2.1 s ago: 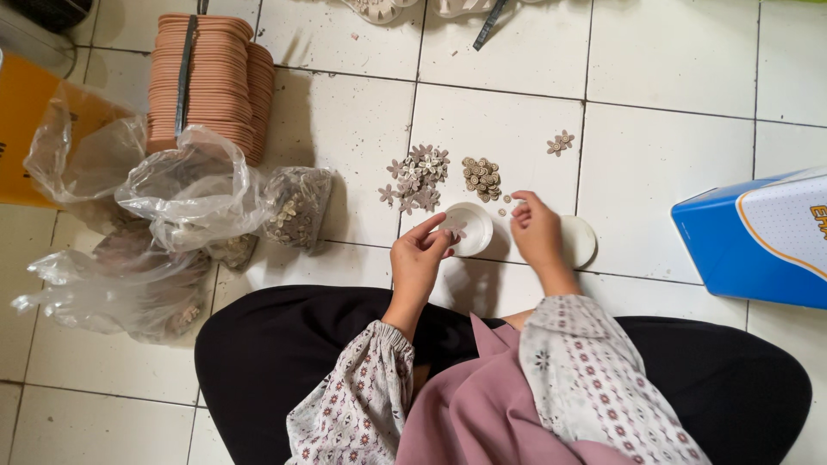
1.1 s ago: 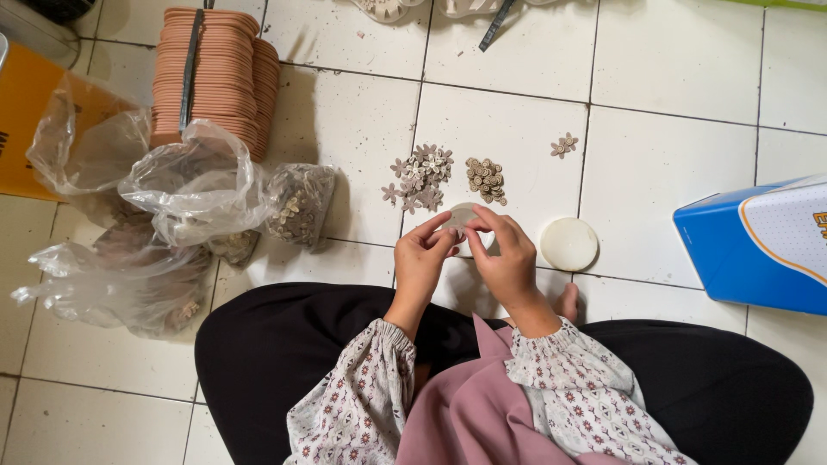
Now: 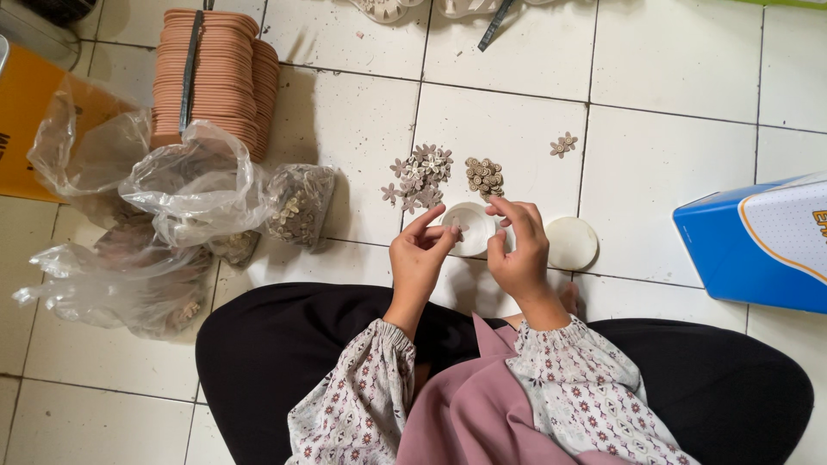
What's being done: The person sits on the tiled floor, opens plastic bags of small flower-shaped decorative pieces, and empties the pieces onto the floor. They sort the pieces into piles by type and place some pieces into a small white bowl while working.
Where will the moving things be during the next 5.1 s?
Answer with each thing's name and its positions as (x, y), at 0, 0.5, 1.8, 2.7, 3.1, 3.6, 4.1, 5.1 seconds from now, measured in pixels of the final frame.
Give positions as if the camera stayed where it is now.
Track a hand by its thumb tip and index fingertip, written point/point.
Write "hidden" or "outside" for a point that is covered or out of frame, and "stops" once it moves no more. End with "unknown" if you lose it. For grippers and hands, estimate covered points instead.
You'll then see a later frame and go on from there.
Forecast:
taupe flower cutout: (456, 227) (455, 227) (546, 151) stops
taupe flower cutout: hidden hidden hidden (406, 199) (412, 237) (436, 223) (439, 222) (448, 224)
left hand: (454, 229)/(443, 209) (451, 227)/(442, 208) (426, 205)/(421, 192) (410, 201)/(405, 199) (406, 239)/(407, 230) (430, 227)/(435, 216) (434, 221)/(436, 218) (444, 221)/(431, 199)
right hand: (503, 230)/(494, 196) (490, 231)/(483, 200) (532, 200)/(545, 177) (451, 264)/(463, 235) (473, 243)/(470, 223) (486, 231)/(470, 225) (560, 209)/(487, 215) (503, 229)/(467, 204)

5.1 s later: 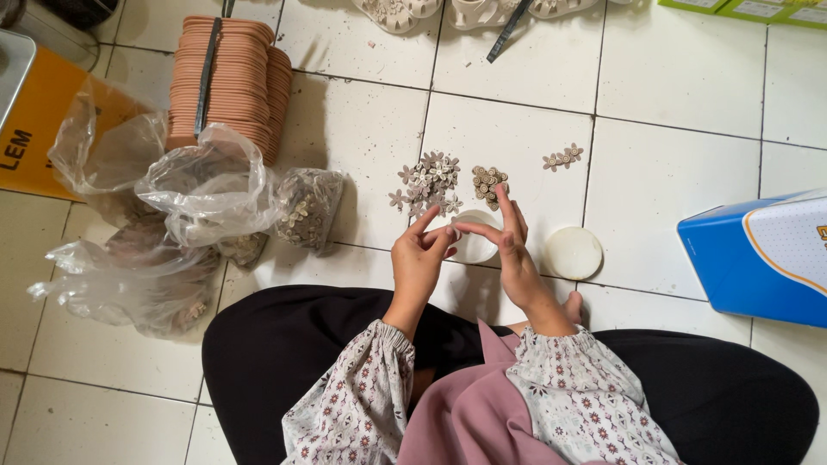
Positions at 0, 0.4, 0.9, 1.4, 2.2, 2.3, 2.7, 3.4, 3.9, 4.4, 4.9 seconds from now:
tiny beige flower center: hidden hidden hidden hidden (507, 208) (512, 210) (466, 223) (460, 225) (460, 226) (457, 228) hidden
left hand: (450, 228)/(436, 207) (449, 228)/(437, 207) (448, 230)/(437, 207) (450, 231)/(439, 208) (445, 232)/(447, 226) (445, 232)/(444, 219) (449, 229)/(435, 208) stops
right hand: (509, 237)/(473, 212) (491, 245)/(460, 227) (471, 255)/(456, 230) (515, 232)/(470, 228) (506, 210)/(516, 189) (512, 205)/(523, 185) (474, 227)/(487, 210) (463, 231)/(470, 215) (468, 234)/(470, 215) (513, 222)/(522, 193) (548, 213)/(561, 191)

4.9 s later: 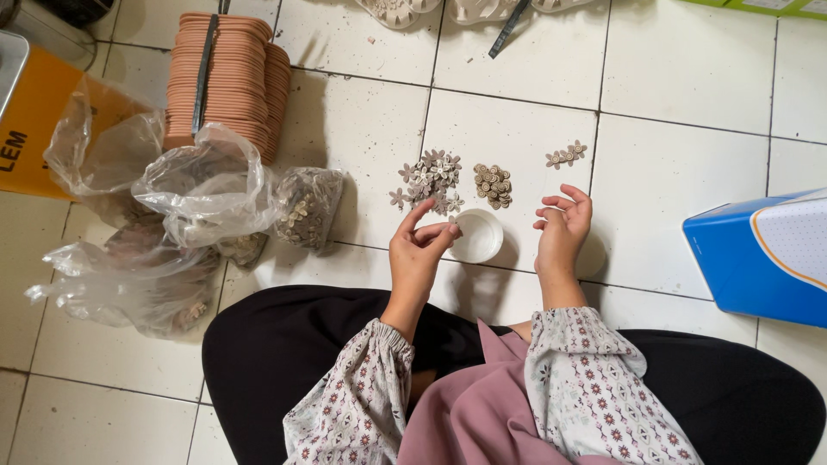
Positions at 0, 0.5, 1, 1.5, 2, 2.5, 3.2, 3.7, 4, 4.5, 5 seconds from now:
taupe flower cutout: (455, 229) (455, 228) (454, 228) (466, 224) (483, 226) (553, 178) stops
taupe flower cutout: hidden hidden hidden hidden hidden hidden hidden (436, 184) (433, 212) (447, 229) (447, 223)
left hand: (453, 228)/(433, 201) (445, 223)/(430, 200) (451, 227)/(410, 193) (433, 217)/(426, 194) (448, 223)/(440, 198) (431, 221)/(433, 215) (448, 208)/(455, 198) (439, 192)/(438, 186) (428, 214)/(427, 206) (444, 232)/(446, 223) (444, 226)/(444, 219)
right hand: (551, 211)/(564, 188) (557, 212)/(569, 189) (548, 211)/(559, 188) (484, 220)/(487, 198) (496, 215)/(503, 191) (571, 192)/(595, 173) (520, 208)/(525, 184) (504, 232)/(509, 202) (463, 279)/(475, 239) stops

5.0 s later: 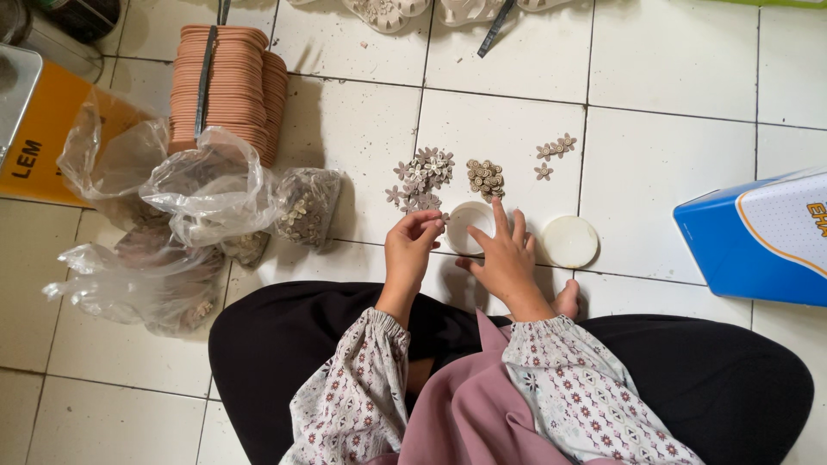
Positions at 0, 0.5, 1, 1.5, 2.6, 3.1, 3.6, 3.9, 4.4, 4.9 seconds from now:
right hand: (459, 268)/(468, 232) (480, 254)/(481, 217) (510, 252)/(476, 233) (522, 240)/(484, 212) (500, 242)/(456, 221) (501, 242)/(456, 221) (499, 240)/(457, 223) (496, 242)/(462, 222) (511, 198)/(513, 176) (491, 189)/(504, 162)

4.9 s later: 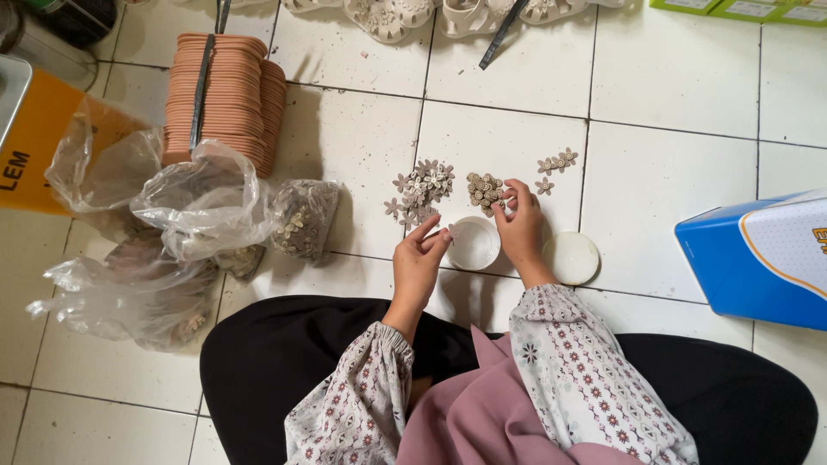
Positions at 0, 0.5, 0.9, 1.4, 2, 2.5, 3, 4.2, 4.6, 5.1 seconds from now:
taupe flower cutout: (448, 234) (449, 233) (450, 231) (453, 230) (454, 227) (452, 229) (453, 232) (496, 218) (590, 178) (590, 178)
tiny beige flower center: (499, 204) (503, 206) (497, 211) (459, 229) (456, 227) hidden hidden hidden hidden hidden
left hand: (449, 234)/(438, 217) (449, 235)/(437, 217) (451, 233)/(438, 215) (451, 232)/(438, 214) (447, 230)/(437, 210) (450, 230)/(430, 209) (450, 231)/(427, 206) (450, 227)/(427, 198) (424, 222)/(432, 236) (431, 224)/(440, 222)
right hand: (491, 202)/(505, 175) (501, 202)/(522, 167) (503, 210)/(526, 179) (466, 232)/(477, 203) (488, 230)/(491, 199) (500, 228)/(498, 197) (495, 230)/(493, 198) (504, 206)/(518, 186) (584, 208)/(610, 193) (508, 217)/(513, 184)

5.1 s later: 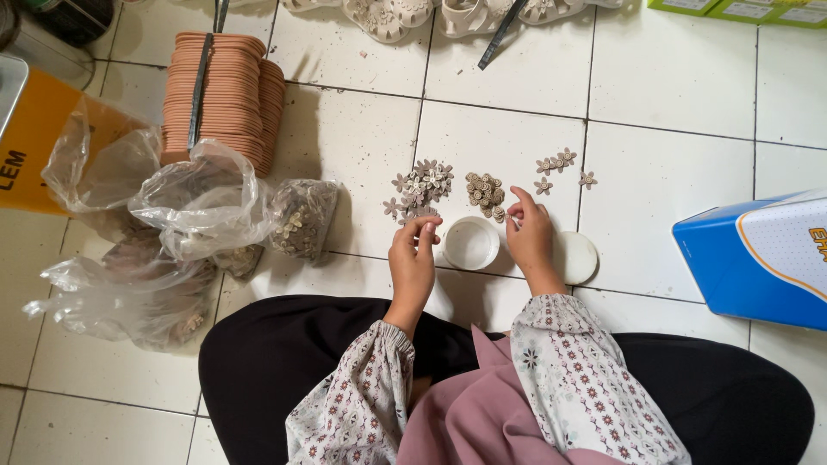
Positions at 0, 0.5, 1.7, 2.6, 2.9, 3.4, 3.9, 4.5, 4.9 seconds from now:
taupe flower cutout: hidden hidden (417, 211) (437, 234) (430, 227) (434, 229) (443, 229) (445, 230) (450, 238)
left hand: (429, 224)/(438, 222) (418, 230)/(421, 213) (419, 210)/(417, 208) (429, 237)/(433, 227) (421, 233)/(424, 223) (429, 231)/(429, 224) (435, 231)/(438, 222) (441, 231)/(438, 224) (446, 235)/(429, 212)
right hand: (506, 217)/(511, 184) (511, 217)/(517, 185) (514, 214)/(523, 183) (498, 272)/(465, 242) (505, 260)/(469, 233) (508, 260)/(473, 237) (527, 256)/(501, 228) (515, 254)/(482, 229) (497, 262)/(454, 236)

